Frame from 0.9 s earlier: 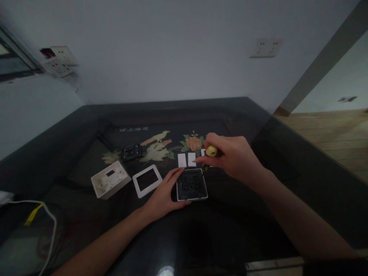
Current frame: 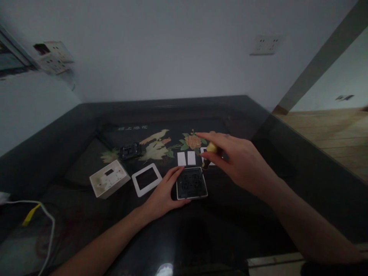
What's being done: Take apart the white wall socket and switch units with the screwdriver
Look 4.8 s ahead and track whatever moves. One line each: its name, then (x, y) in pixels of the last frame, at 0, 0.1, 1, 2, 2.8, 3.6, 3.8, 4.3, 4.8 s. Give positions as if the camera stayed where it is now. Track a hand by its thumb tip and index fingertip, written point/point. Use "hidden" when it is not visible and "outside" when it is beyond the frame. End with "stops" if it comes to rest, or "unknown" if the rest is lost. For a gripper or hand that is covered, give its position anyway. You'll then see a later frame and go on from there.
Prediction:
yellow and black screwdriver: (209, 155) (210, 153) (203, 155) (203, 156) (204, 155) (203, 153) (203, 155) (203, 156) (200, 157)
right hand: (204, 151)/(196, 136) (208, 150)/(200, 134) (193, 156)/(192, 144) (196, 158)/(191, 143) (203, 153)/(188, 138) (198, 149)/(195, 139) (204, 155)/(187, 145) (204, 153)/(191, 143) (199, 157)/(188, 144)

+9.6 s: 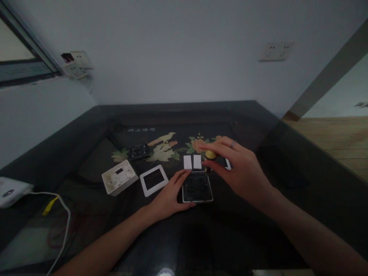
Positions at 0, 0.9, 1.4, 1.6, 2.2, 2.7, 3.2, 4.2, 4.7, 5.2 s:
yellow and black screwdriver: (210, 159) (212, 161) (209, 160) (211, 161) (210, 160) (210, 160) (207, 157) (176, 154) (180, 155) (183, 157)
left hand: (193, 204)/(193, 171) (194, 204)/(193, 171) (193, 205)/(193, 171) (193, 204)/(193, 171) (193, 205)/(193, 171) (193, 205)/(193, 171) (193, 204)/(191, 169) (181, 150)/(179, 144) (184, 152)/(183, 146) (185, 158)/(192, 144)
right hand: (207, 158)/(198, 148) (206, 159)/(200, 150) (208, 159)/(196, 148) (209, 165)/(195, 150) (205, 159)/(198, 150) (208, 159)/(199, 149) (208, 160)/(191, 144) (190, 193)/(187, 165) (196, 205)/(189, 174) (195, 205)/(188, 174)

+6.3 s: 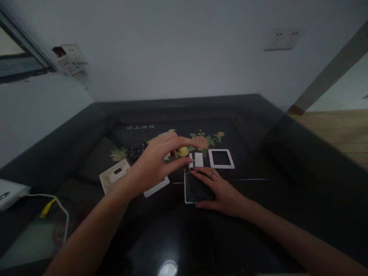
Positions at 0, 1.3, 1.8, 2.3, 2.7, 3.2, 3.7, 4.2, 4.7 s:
yellow and black screwdriver: (185, 156) (187, 165) (185, 166) (179, 161) (184, 155) (183, 157) (182, 162) stops
left hand: (190, 158)/(197, 146) (197, 166)/(196, 159) (187, 170)/(202, 156) (177, 165)/(191, 134) (186, 157)/(194, 140) (186, 157)/(190, 145) (191, 159)/(188, 155) (188, 159)/(190, 148) (180, 163)/(191, 146)

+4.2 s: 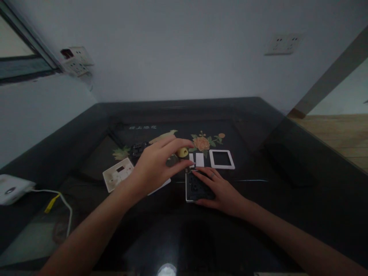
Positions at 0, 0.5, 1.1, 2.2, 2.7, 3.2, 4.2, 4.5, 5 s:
left hand: (189, 158)/(192, 147) (182, 161)/(193, 145) (187, 161)/(201, 142) (186, 157)/(200, 136) (188, 158)/(204, 139) (186, 159)/(202, 140) (186, 165)/(198, 138) (195, 164)/(198, 149) (196, 166)/(195, 152)

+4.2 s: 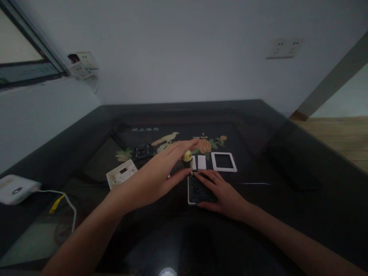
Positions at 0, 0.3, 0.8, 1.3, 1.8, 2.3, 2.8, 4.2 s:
left hand: (189, 168)/(201, 142) (198, 167)/(201, 152) (199, 169)/(198, 155) (196, 164)/(199, 152) (191, 167)/(189, 152) (194, 168)/(201, 153) (192, 165)/(204, 147) (191, 160)/(190, 152)

